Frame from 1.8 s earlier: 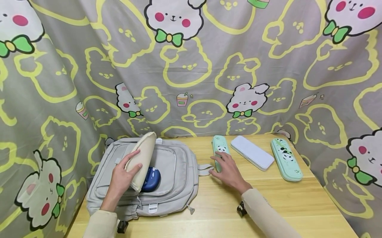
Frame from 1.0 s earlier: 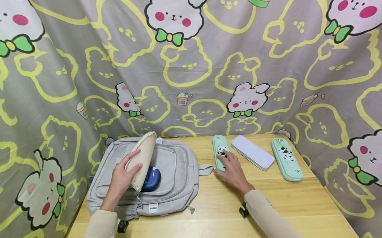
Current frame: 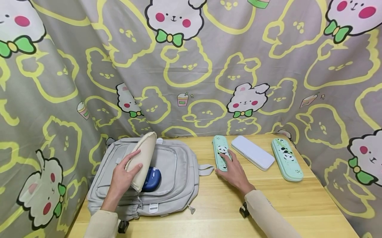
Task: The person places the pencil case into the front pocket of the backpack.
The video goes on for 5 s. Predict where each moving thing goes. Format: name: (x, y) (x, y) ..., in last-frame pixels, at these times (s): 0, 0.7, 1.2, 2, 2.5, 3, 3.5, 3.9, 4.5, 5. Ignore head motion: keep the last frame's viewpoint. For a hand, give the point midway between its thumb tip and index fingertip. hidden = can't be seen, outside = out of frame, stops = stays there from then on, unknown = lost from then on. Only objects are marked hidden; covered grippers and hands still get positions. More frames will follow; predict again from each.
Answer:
mint green panda pencil case: (222, 153) (223, 153) (224, 153) (225, 151) (222, 151) (216, 151) (211, 152) (206, 153) (199, 156) (195, 157)
right hand: (219, 163) (220, 162) (224, 162) (229, 160) (227, 161) (222, 161) (219, 162) (215, 163) (209, 165) (205, 165)

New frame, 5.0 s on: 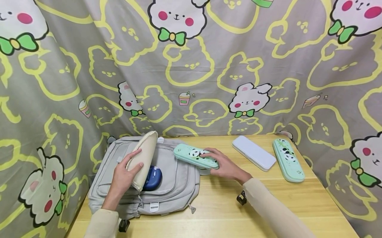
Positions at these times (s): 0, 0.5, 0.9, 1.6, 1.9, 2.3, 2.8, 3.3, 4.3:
mint green panda pencil case: (196, 157) (192, 157) (188, 157) (182, 158) (179, 159) (175, 159) stops
right hand: (206, 165) (202, 166) (198, 166) (192, 166) (190, 167) (186, 167) (183, 166) (182, 166) (188, 162)

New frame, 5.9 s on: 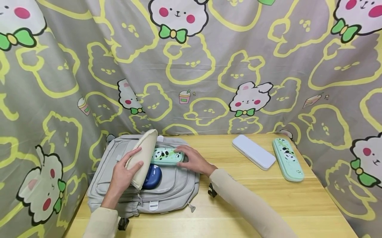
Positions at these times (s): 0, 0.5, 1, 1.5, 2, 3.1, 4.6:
right hand: (174, 158) (171, 159) (167, 158) (163, 158) (160, 157) (162, 157) (173, 159)

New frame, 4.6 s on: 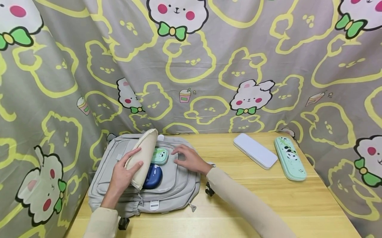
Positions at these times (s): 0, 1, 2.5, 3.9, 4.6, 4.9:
right hand: (173, 159) (192, 159) (231, 156) (259, 155) stops

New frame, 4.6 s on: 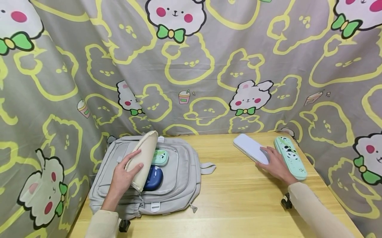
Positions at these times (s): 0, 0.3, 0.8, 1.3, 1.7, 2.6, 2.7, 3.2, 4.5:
pale lavender pencil case: (254, 150) (254, 150) (254, 151) (250, 150) (244, 150) (233, 153) (232, 153) (223, 156) (210, 161)
right hand: (260, 156) (260, 156) (261, 157) (258, 157) (253, 157) (243, 159) (241, 159) (233, 161) (221, 166)

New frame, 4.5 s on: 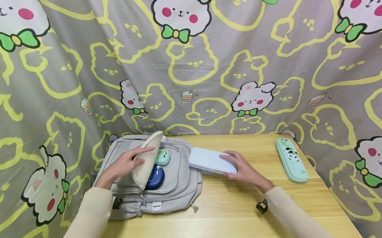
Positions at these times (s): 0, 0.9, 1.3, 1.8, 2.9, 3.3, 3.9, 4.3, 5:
pale lavender pencil case: (213, 161) (202, 166) (195, 169) (185, 171) (172, 174) (169, 172) (165, 172) (161, 172) (162, 173)
left hand: (148, 155) (155, 148) (153, 148) (150, 147) (148, 146) stops
right hand: (223, 167) (212, 172) (204, 174) (195, 176) (182, 178) (179, 177) (172, 176) (167, 177) (168, 177)

